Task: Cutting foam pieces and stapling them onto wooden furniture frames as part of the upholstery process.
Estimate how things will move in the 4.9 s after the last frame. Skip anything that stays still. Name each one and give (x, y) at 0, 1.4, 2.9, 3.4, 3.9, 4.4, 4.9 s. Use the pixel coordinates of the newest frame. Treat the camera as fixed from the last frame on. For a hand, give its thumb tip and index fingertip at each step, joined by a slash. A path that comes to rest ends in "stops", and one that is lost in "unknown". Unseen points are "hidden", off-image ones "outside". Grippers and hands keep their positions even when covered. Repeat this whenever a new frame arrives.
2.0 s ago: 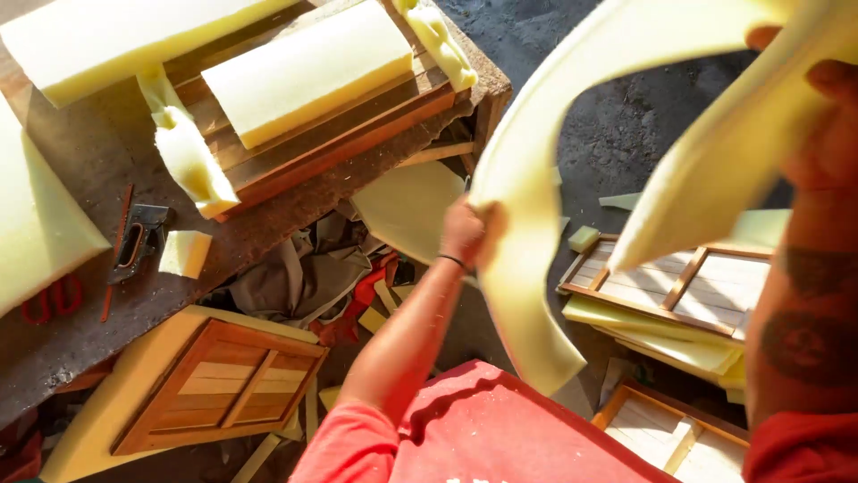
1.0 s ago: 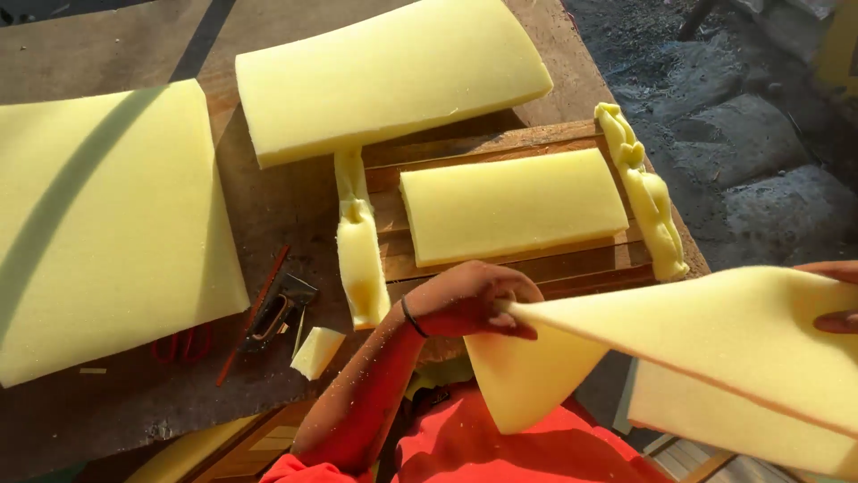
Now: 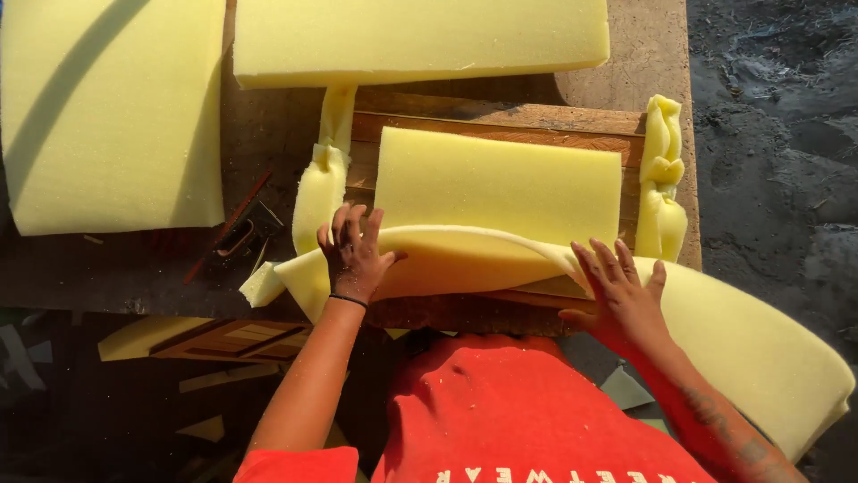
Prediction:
long thin foam strip: (563, 266) (500, 289) (503, 283) (513, 279) (510, 304) (529, 290) (523, 296)
metal staple gun: (245, 235) (245, 235) (340, 251) (330, 288) (336, 289) (333, 280) (349, 273)
left hand: (401, 251)/(371, 219) (354, 232)/(354, 228) (341, 277)/(330, 270) (332, 314)/(322, 314) (338, 308)/(330, 312) (347, 274)/(330, 295) (365, 291)/(351, 273)
right hand: (576, 305)/(592, 239) (394, 311)/(383, 275) (385, 238)/(380, 231) (397, 277)/(388, 248) (575, 335)/(588, 282) (616, 281)/(629, 267) (654, 310)/(644, 287)

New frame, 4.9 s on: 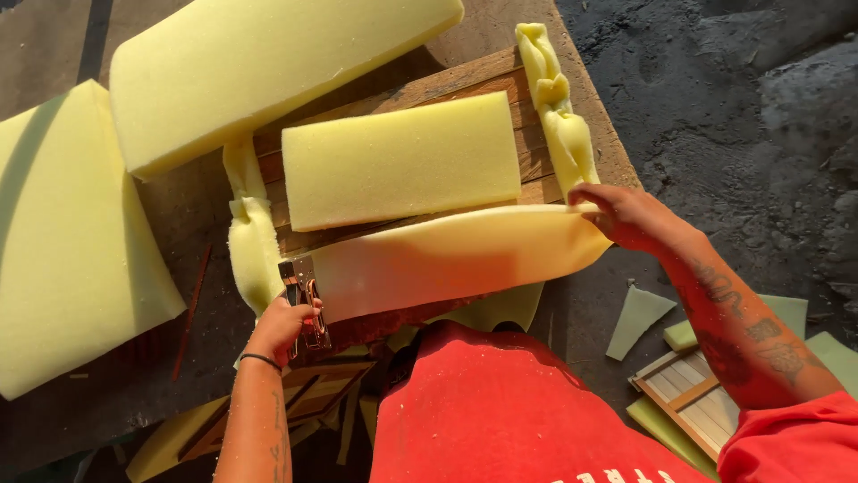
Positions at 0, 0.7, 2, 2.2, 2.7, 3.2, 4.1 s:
long thin foam strip: (476, 255) (471, 251) (486, 237) (457, 256) (397, 273) (423, 270) (423, 270)
shorter thin foam strip: hidden hidden hidden hidden hidden outside (392, 46)
metal staple gun: (304, 298) (528, 217) (467, 211) (427, 228) stops
left hand: (324, 308)/(310, 297) (541, 241)/(518, 231) (462, 239)/(452, 214) (537, 200)/(517, 165) (546, 193)/(542, 162) (365, 161)/(332, 146) (289, 150)/(294, 165)
right hand: (592, 217)/(577, 200) (566, 181)/(576, 164) (586, 212)/(599, 181) (582, 215)/(588, 188) (632, 342)/(631, 351) (834, 254)/(854, 226) (323, 85)/(308, 31)

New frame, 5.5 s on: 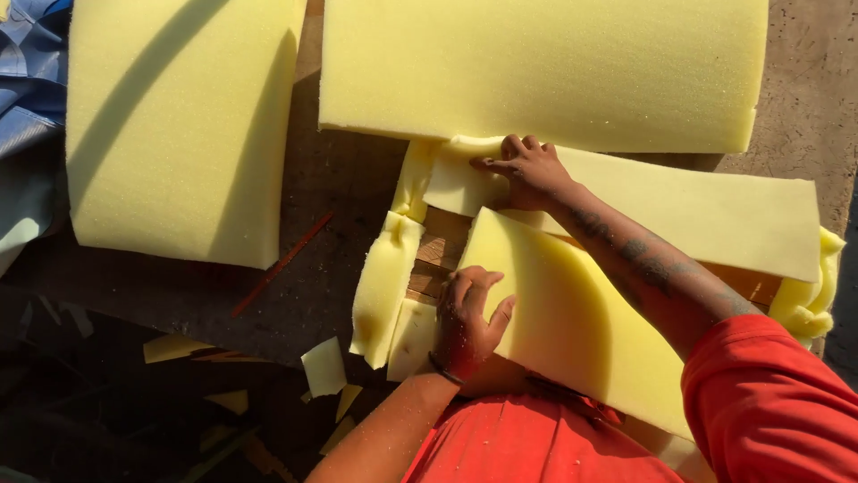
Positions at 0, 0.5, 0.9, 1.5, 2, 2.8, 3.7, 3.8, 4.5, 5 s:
shorter thin foam strip: (630, 208) (622, 195) (625, 191) (624, 192) (610, 186) (619, 191) stops
metal staple gun: hidden (595, 399) (589, 390) (444, 206) (442, 215) (512, 200) (782, 244) (783, 244) (329, 226) (342, 294)
small rectangular foam block: (590, 322) (576, 303) (607, 304) (607, 304) (607, 304) (607, 304) (607, 304) (607, 304) (607, 304) (591, 294)
left hand: (519, 311)/(507, 285) (560, 400)/(575, 385) (574, 403)/(578, 380) (449, 220)/(437, 224) (445, 234)/(432, 235) (496, 214)/(496, 207) (737, 250)/(728, 246) (738, 251)/(727, 248) (331, 241)/(318, 247) (491, 269)/(454, 237)
right hand: (491, 206)/(486, 166) (474, 196)/(464, 153) (473, 204)/(459, 137) (473, 211)/(462, 140) (579, 197)/(580, 149) (804, 221)/(806, 221) (782, 267)/(806, 195) (819, 247)/outside (779, 321)/(812, 295) (733, 328)/(762, 318)

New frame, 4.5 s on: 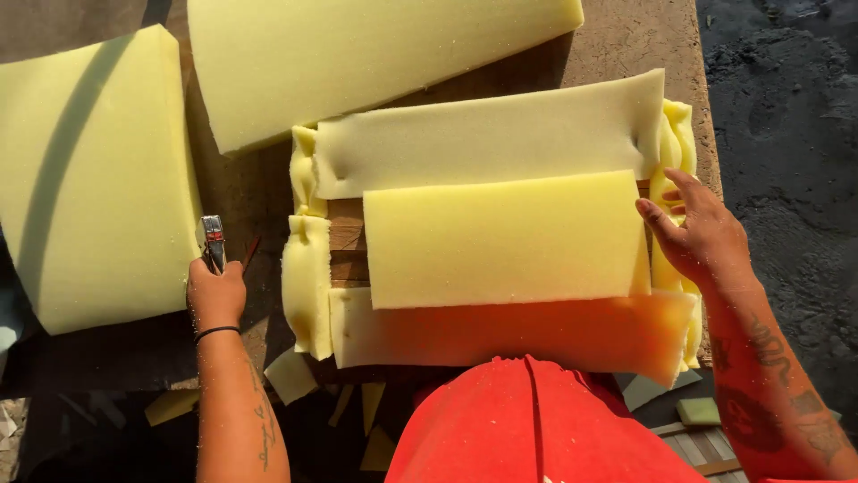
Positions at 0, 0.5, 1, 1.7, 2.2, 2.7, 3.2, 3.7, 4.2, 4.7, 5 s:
metal staple gun: (214, 248) (245, 309) stops
small rectangular foam block: (507, 240) (481, 237) (475, 244) (476, 237) (472, 244) (472, 244) (472, 244) hidden hidden hidden hidden
large thick foam slab: (375, 54) (375, 54) (375, 54) (375, 54) (375, 54) (354, 35) (285, 46) (546, 254) (493, 244) (522, 264) (510, 237)
left hand: (233, 263)/(225, 272) (380, 242)/(348, 225) (390, 230)/(351, 203) (373, 220)/(347, 218) (339, 228)/(318, 219) (218, 75)/(228, 103) (98, 49)/(141, 19) (206, 297)/(222, 271) (278, 313)/(265, 306) (468, 248)/(453, 202) (407, 224)/(375, 188)
right hand: (633, 204)/(664, 172) (605, 225)/(635, 208) (594, 235)/(629, 193) (566, 247)/(603, 207) (609, 297)/(639, 259) (670, 417)/(701, 405) outside unknown

